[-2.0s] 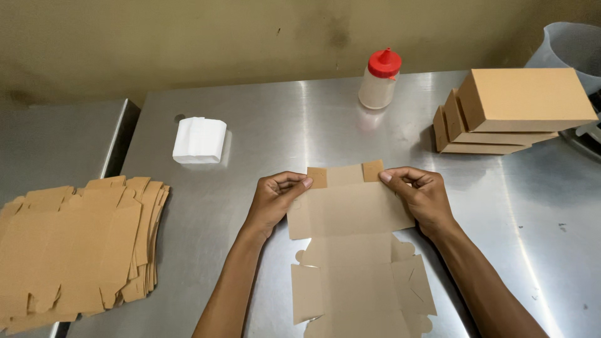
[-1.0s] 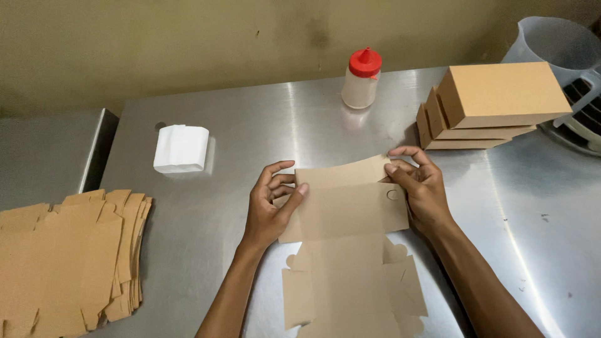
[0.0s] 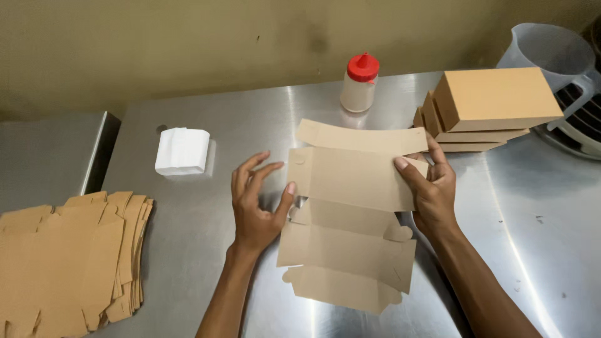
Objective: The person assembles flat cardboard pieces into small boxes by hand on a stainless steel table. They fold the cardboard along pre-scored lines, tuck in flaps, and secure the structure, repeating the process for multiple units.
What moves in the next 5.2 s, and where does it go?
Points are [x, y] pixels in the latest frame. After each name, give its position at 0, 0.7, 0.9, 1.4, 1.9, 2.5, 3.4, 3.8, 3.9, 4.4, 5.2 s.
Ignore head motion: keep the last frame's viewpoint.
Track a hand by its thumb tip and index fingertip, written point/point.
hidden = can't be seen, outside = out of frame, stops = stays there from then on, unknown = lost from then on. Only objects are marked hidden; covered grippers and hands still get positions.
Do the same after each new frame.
flat brown cardboard box blank: [351, 219] [347, 235] [352, 218] [336, 227] [336, 227] [328, 236] [332, 224] [330, 230] [330, 230] [329, 230] [325, 235]
left hand: [294, 185]/[282, 165] [350, 232]/[341, 183] [318, 198]/[293, 158] [350, 221]/[344, 181] [348, 222]/[342, 179] [355, 178]/[359, 157] [281, 185]/[289, 170] [296, 180]/[298, 180] [296, 179]/[299, 181] [236, 157]/[237, 163] [352, 180]/[346, 174]
right hand: [403, 161]/[418, 134] [399, 180]/[388, 168] [404, 162]/[399, 151] [378, 170]/[373, 164] [358, 185]/[351, 178] [349, 197]/[347, 196] [373, 175]/[368, 177] [364, 178]/[361, 180] [365, 179]/[361, 181] [368, 175]/[358, 174] [354, 189]/[347, 191]

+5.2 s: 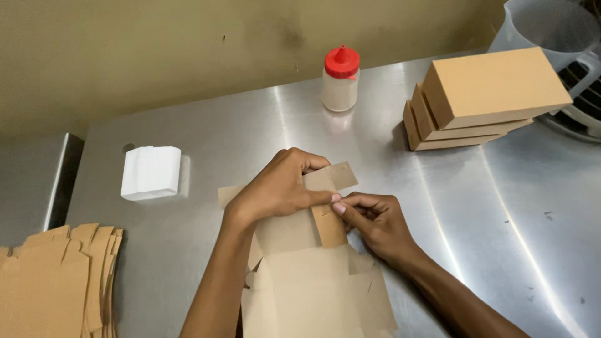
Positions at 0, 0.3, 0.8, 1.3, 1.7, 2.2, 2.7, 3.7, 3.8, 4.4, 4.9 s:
flat brown cardboard box blank: [308, 263] [312, 268] [311, 262] [308, 260] [311, 259] [311, 256] [315, 253] [319, 251] [320, 246] [326, 304] [275, 307]
left hand: [333, 198]/[326, 192] [332, 197]/[337, 181] [325, 196]/[331, 178] [323, 198]/[330, 177] [322, 196]/[328, 175] [323, 192]/[327, 172] [320, 191]/[325, 172] [314, 186]/[314, 151] [313, 173]/[285, 119] [346, 263]/[333, 243] [202, 311]/[178, 277]
right hand: [337, 206]/[330, 207] [340, 204]/[332, 207] [339, 204]/[333, 208] [339, 207]/[333, 210] [340, 207]/[334, 209] [340, 212]/[335, 213] [342, 213]/[338, 212] [342, 216]/[340, 211] [343, 211]/[342, 205] [372, 232]/[348, 218] [361, 220]/[333, 189]

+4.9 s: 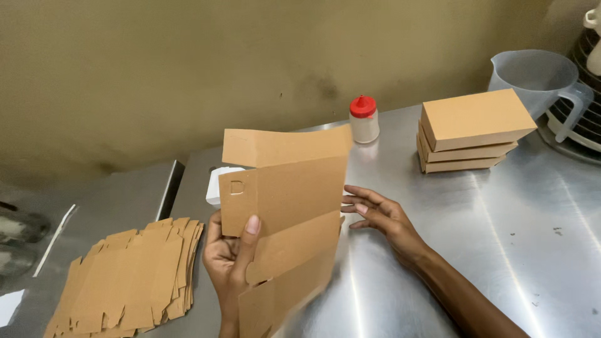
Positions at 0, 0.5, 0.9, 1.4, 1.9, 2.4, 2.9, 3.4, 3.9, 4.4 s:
flat brown cardboard box blank: [293, 235] [285, 246] [338, 227] [341, 229] [315, 263] [311, 259] [312, 262] [316, 258] [312, 258] [314, 254]
left hand: [255, 223]/[245, 212] [272, 248]/[254, 245] [355, 230]/[338, 207] [317, 189]/[327, 187] [328, 230]/[333, 229] [323, 225]/[330, 226] [336, 218]/[338, 222] [335, 215]/[336, 219] [329, 219]/[331, 223] [321, 220]/[322, 224]
right hand: [360, 206]/[345, 188] [354, 213]/[338, 190] [400, 175]/[367, 186] [396, 174]/[374, 187] [380, 189]/[363, 215] [354, 225]/[346, 204] [355, 222]/[355, 203] [352, 215]/[354, 196] [347, 221]/[349, 224] [351, 218]/[353, 223]

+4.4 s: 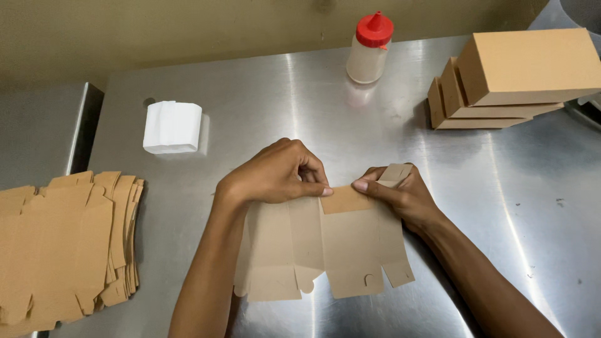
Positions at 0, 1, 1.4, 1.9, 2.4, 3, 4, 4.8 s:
flat brown cardboard box blank: [310, 233] [306, 243] [306, 239] [304, 236] [306, 231] [314, 204] [329, 183] [344, 169]
left hand: [324, 192]/[325, 198] [336, 191]/[337, 198] [343, 193]/[340, 196] [328, 193]/[324, 198] [311, 190]/[315, 194] [348, 189]/[358, 156] [388, 204]/[367, 133] [298, 120]/[305, 108]
right hand: [357, 186]/[357, 192] [351, 192]/[352, 196] [357, 188]/[363, 197] [359, 181]/[366, 196] [364, 174]/[372, 189] [389, 154]/[387, 171] [414, 166]/[388, 152] [400, 166]/[382, 149]

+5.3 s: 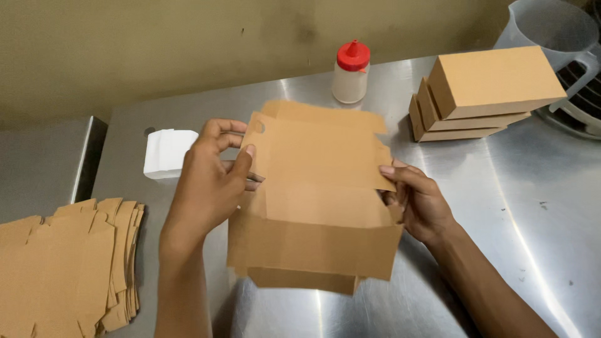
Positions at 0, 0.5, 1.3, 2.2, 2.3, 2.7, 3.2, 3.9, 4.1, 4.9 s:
flat brown cardboard box blank: [319, 199] [311, 224] [311, 225] [313, 217] stops
left hand: [250, 146]/[248, 136] [332, 198]/[336, 187] [330, 201]/[338, 175] [331, 197]/[331, 165] stops
right hand: [384, 170]/[393, 177] [355, 186]/[355, 177] [359, 170]/[358, 163] [343, 161]/[368, 128] [342, 159]/[366, 128] [342, 164]/[363, 128] [345, 170]/[361, 127] [345, 177]/[360, 126] [345, 177]/[361, 125] [343, 189]/[361, 123]

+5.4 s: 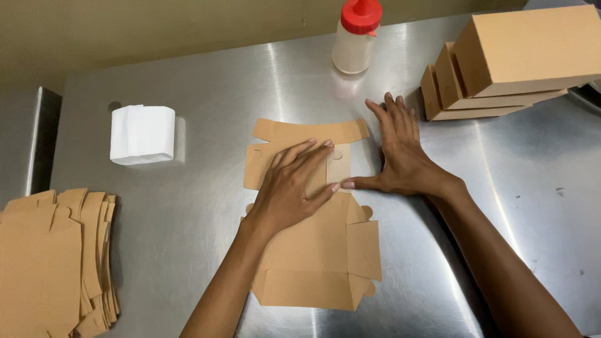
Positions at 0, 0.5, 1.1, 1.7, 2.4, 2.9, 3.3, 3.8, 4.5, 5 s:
flat brown cardboard box blank: [311, 209] [310, 209] [311, 208] [318, 212] [314, 226] [315, 226] [321, 219] [326, 217] stops
left hand: [333, 188]/[333, 149] [333, 187]/[333, 149] [333, 186]/[332, 148] [333, 183]/[326, 145] [246, 179]/[253, 181] [273, 196]/[289, 178] [271, 186]/[277, 167] [272, 188]/[279, 159] [283, 215]/[281, 177] [290, 225]/[282, 192]
right hand: [345, 189]/[364, 101] [346, 195]/[360, 105] [346, 159]/[366, 102] [347, 144]/[374, 100] [289, 227]/[276, 211] [299, 210]/[282, 179] [302, 208]/[287, 187] [303, 208]/[291, 188] stops

